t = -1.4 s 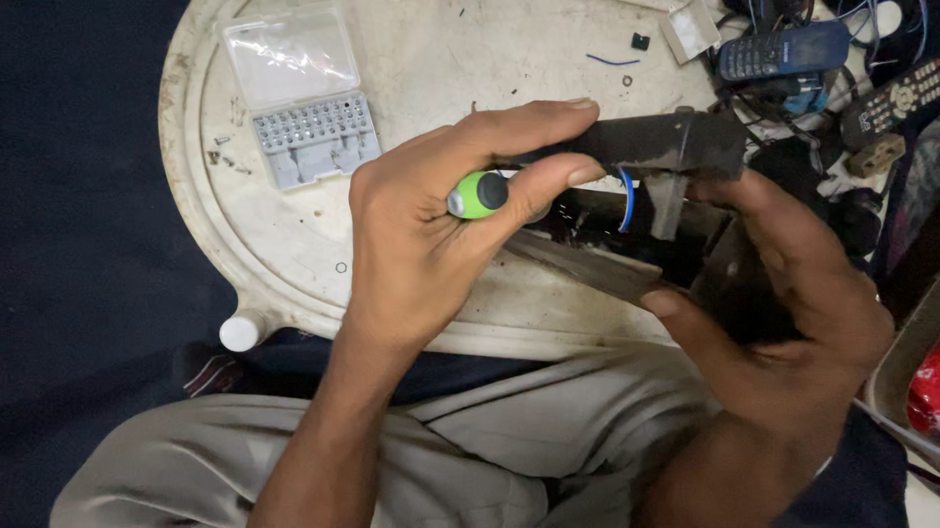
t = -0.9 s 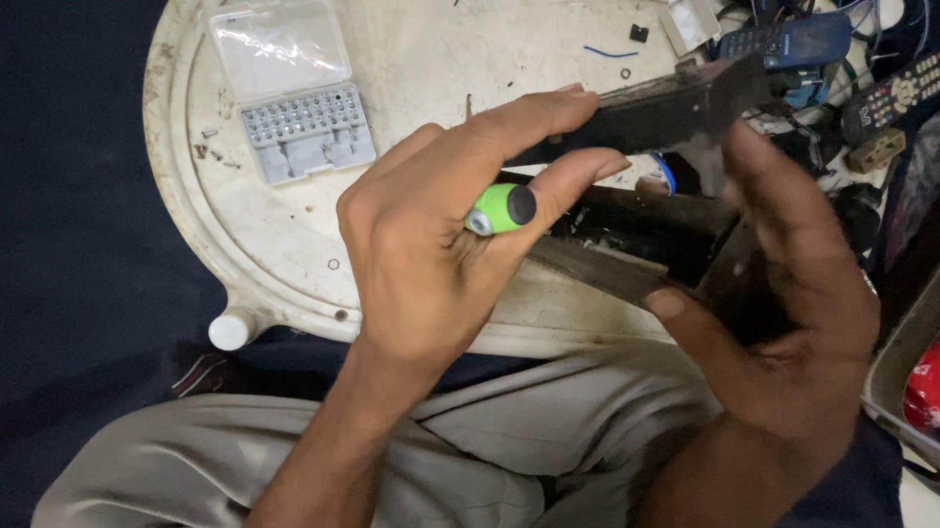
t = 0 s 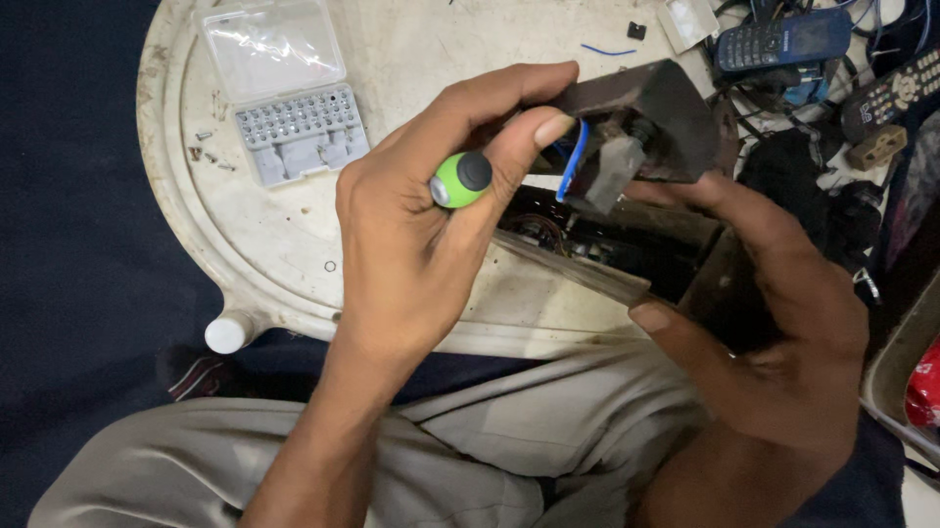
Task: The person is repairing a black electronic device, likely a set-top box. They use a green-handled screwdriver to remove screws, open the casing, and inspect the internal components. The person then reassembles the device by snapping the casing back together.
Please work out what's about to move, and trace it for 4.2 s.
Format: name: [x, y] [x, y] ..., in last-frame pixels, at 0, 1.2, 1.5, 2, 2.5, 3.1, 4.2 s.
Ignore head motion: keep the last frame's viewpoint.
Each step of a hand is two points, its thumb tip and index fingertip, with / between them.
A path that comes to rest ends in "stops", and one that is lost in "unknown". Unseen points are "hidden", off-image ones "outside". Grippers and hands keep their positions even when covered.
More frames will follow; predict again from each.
green-handled screwdriver: [461, 179] [432, 168] [440, 181] [460, 189] [467, 195] [484, 220] [474, 207]
black set-top box front panel: [617, 125] [601, 123] [623, 122] [626, 128] [627, 150] [591, 178] [595, 203]
left hand: [550, 134]/[552, 85] [535, 136]/[538, 82] [563, 161]/[552, 102] [584, 173]/[569, 124] [592, 192]/[577, 132] [598, 244]/[595, 166] [567, 252]/[586, 139]
right hand: [639, 304]/[701, 178] [625, 304]/[691, 182] [633, 296]/[717, 170] [646, 287]/[739, 156] [649, 274]/[763, 141] [638, 273]/[740, 178] [658, 271]/[754, 171]

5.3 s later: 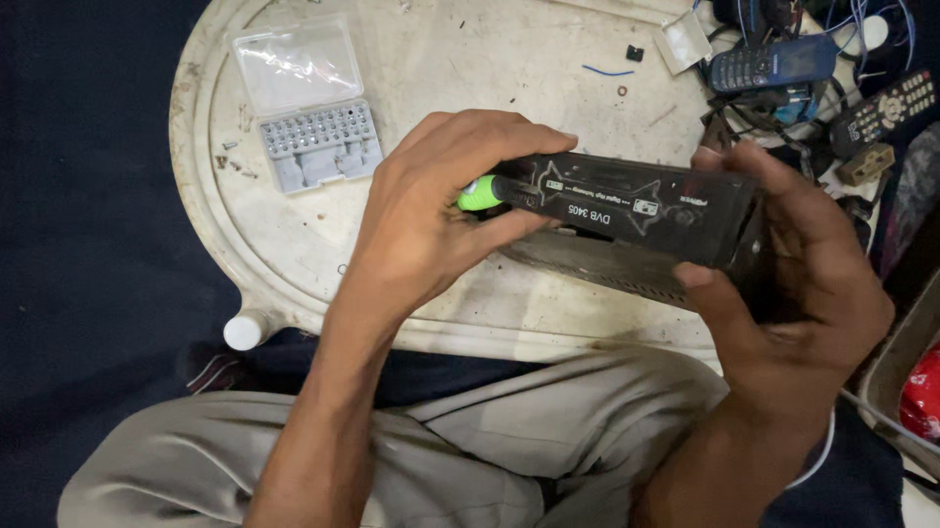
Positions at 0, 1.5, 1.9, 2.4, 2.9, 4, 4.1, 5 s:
green-handled screwdriver: [482, 192] [471, 194] [457, 190] [479, 207] [470, 195] [519, 258] [516, 259] [496, 256]
set-top box metal casing: [632, 257] [611, 262] [609, 257] [612, 254] [610, 250] [606, 276] [609, 278] [617, 277]
black set-top box front panel: [595, 198] [596, 192] [594, 194] [597, 190] [596, 189] [559, 217] [562, 220] [557, 225]
left hand: [548, 224]/[554, 139] [530, 238]/[551, 161] [504, 223]/[530, 159] [515, 227]/[534, 161] [515, 226]/[542, 165] [596, 274]/[612, 201] [593, 276]/[615, 204] [577, 282]/[609, 209]
right hand: [674, 255]/[755, 167] [684, 244]/[774, 187] [685, 247]/[767, 210] [697, 231]/[776, 193] [679, 242]/[778, 188] [623, 273]/[694, 191] [623, 277]/[691, 183] [610, 283]/[667, 203]

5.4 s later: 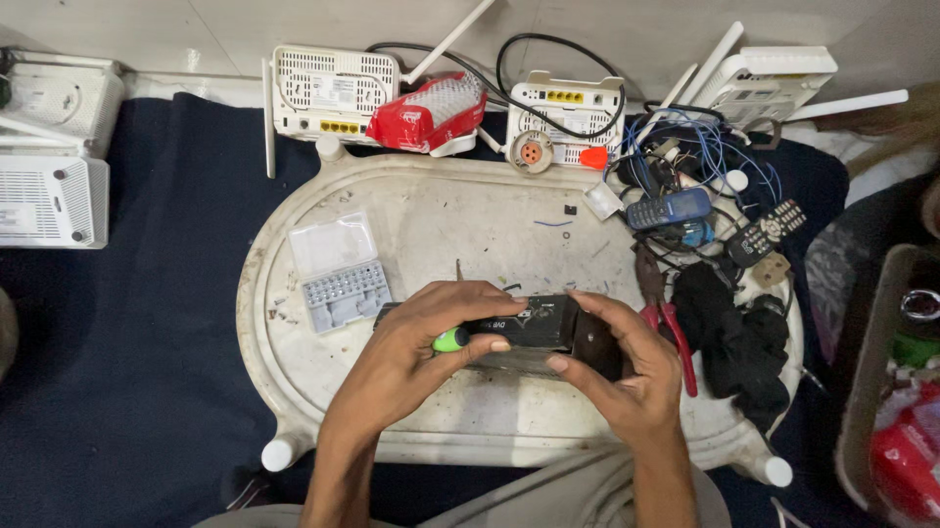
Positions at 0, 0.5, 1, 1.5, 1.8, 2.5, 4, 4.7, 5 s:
green-handled screwdriver: [451, 340] [452, 343] [463, 349] [459, 349] [455, 346] [455, 346] [376, 316] [395, 318] [398, 315]
set-top box metal casing: [540, 352] [542, 355] [552, 343] [550, 349] [547, 348] [548, 350] [493, 345] [507, 333] [507, 335]
black set-top box front panel: [496, 321] [499, 324] [487, 326] [489, 334] [486, 336] [487, 338] [505, 312] [518, 310] [518, 314]
left hand: [499, 352]/[514, 306] [500, 356]/[512, 310] [521, 363]/[515, 304] [511, 369]/[521, 309] [508, 373]/[518, 313] [511, 373]/[517, 319] [419, 301]/[408, 289] [435, 295]/[425, 276] [432, 288]/[426, 281]
right hand: [553, 361]/[579, 298] [553, 362]/[582, 300] [544, 367]/[574, 303] [537, 378]/[567, 311] [533, 374]/[564, 303] [540, 372]/[564, 307] [576, 348]/[578, 307] [572, 347]/[596, 289] [574, 342]/[588, 299]

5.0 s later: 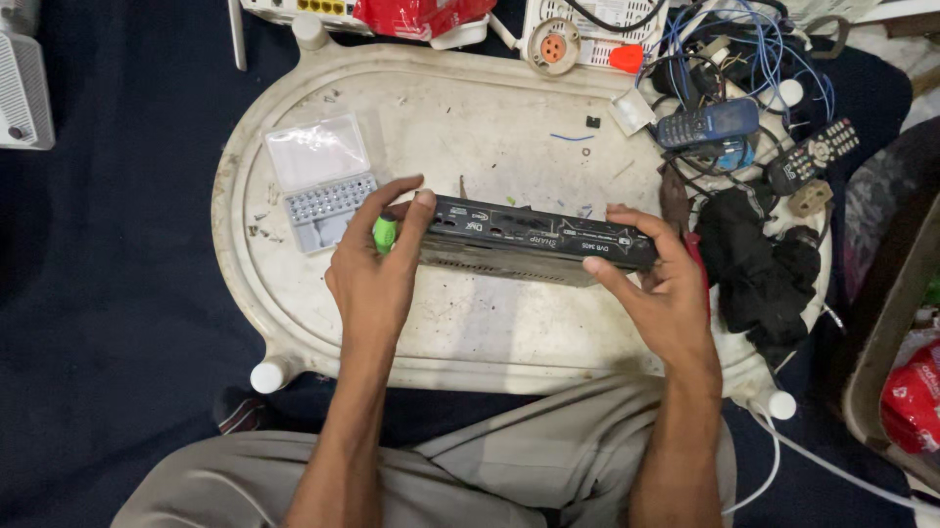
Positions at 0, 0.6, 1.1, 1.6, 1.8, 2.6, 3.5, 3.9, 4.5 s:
green-handled screwdriver: [385, 232] [375, 233] [369, 234] [366, 232] [368, 231] [392, 248] [473, 331] [500, 329] [504, 317]
set-top box metal casing: [514, 258] [508, 256] [516, 255] [519, 263] [517, 262] [531, 276] [464, 255] [466, 229] [485, 226]
black set-top box front panel: [529, 235] [522, 240] [528, 241] [532, 246] [528, 246] [551, 260] [559, 262] [570, 239] [579, 234]
left hand: [427, 199]/[418, 191] [413, 208]/[416, 211] [424, 219]/[426, 203] [421, 212]/[415, 216] [420, 209]/[415, 213] [467, 271]/[445, 212] [507, 303]/[523, 244] [533, 276]/[538, 215] [535, 280]/[536, 222]
right hand: [590, 268]/[611, 218] [590, 270]/[603, 223] [589, 269]/[604, 221] [581, 289]/[606, 237] [575, 288]/[610, 241] [473, 278]/[479, 208] [555, 304]/[571, 224] [560, 281]/[583, 207] [568, 273]/[596, 200]

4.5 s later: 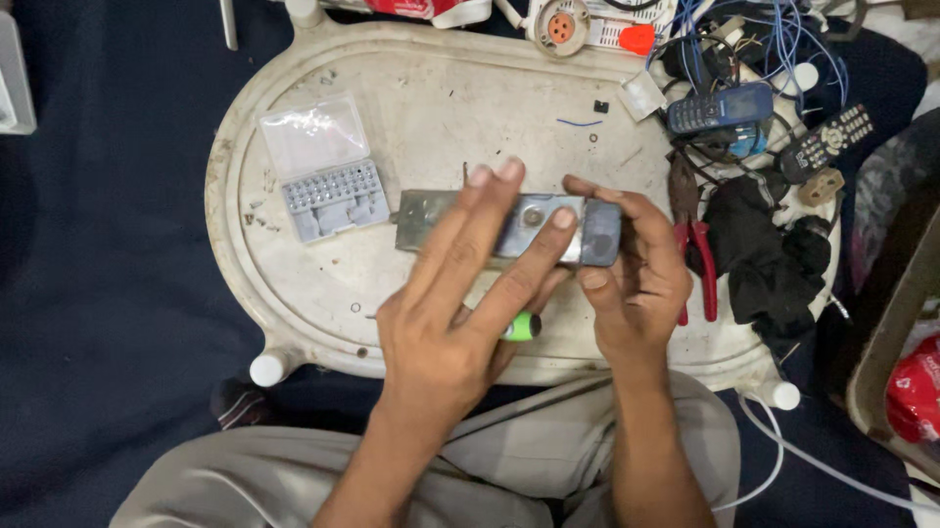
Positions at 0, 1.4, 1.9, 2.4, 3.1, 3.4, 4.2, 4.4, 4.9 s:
green-handled screwdriver: [521, 326] [464, 308] [446, 283] [444, 278] [427, 275] [419, 276] [441, 286] [445, 286] [478, 310]
black set-top box front panel: [599, 233] [603, 239] [611, 236] [609, 237] [609, 240] [617, 242] [597, 236] [591, 234] [554, 217]
left hand: [552, 284]/[557, 226] [545, 263]/[471, 192] [540, 265]/[475, 189] [539, 262]/[470, 195] [528, 265]/[462, 192] [521, 263]/[454, 193] [533, 267]/[479, 192] [532, 263]/[475, 193] [466, 263]/[569, 218]
right hand: [585, 273]/[613, 193] [578, 278]/[619, 198] [586, 276]/[631, 207] [585, 274]/[636, 211] [598, 282]/[651, 215] [598, 276]/[651, 217] [561, 277]/[613, 211] [556, 276]/[608, 211] [519, 273]/[572, 178]

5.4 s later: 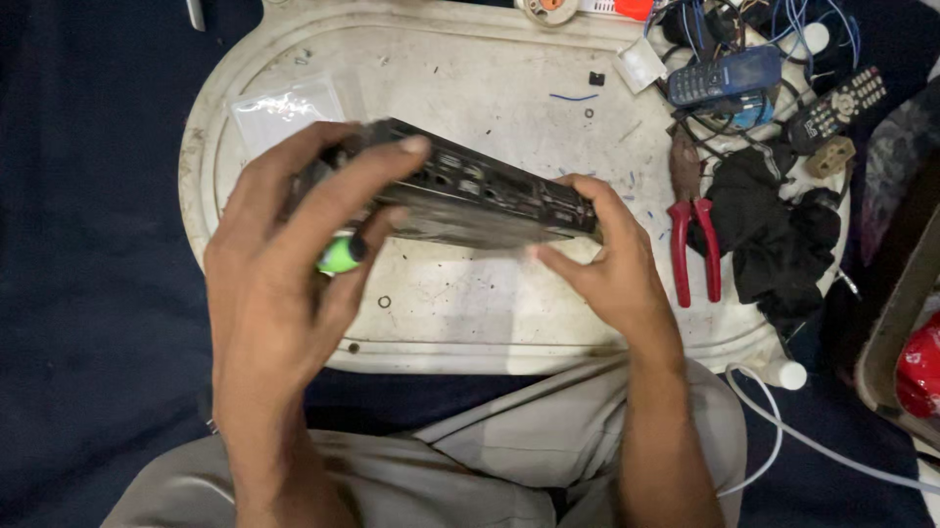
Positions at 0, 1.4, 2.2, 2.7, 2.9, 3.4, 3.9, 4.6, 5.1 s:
green-handled screwdriver: [341, 254] [355, 207] [437, 229] [420, 216] [442, 252] [429, 242] [422, 242] [421, 249] [413, 251]
set-top box metal casing: [463, 210] [526, 246] [555, 253] [554, 250] [568, 260] stops
black set-top box front panel: [477, 176] [528, 177] [515, 228] [501, 228] [506, 234] [504, 225] [504, 226] [507, 229] [501, 234]
left hand: [405, 210]/[411, 152] [409, 203]/[390, 141] [451, 242]/[458, 205] [476, 209]/[486, 172] [527, 274]/[524, 195] [523, 264]/[515, 192] [518, 258]/[515, 199] [513, 269]/[518, 197] [506, 268]/[513, 203]
right hand: [531, 249]/[556, 179] [623, 234]/[690, 167] [527, 291]/[570, 193] [521, 281]/[540, 185] [523, 283]/[558, 197] [523, 277]/[564, 187] [530, 288]/[556, 192] stops

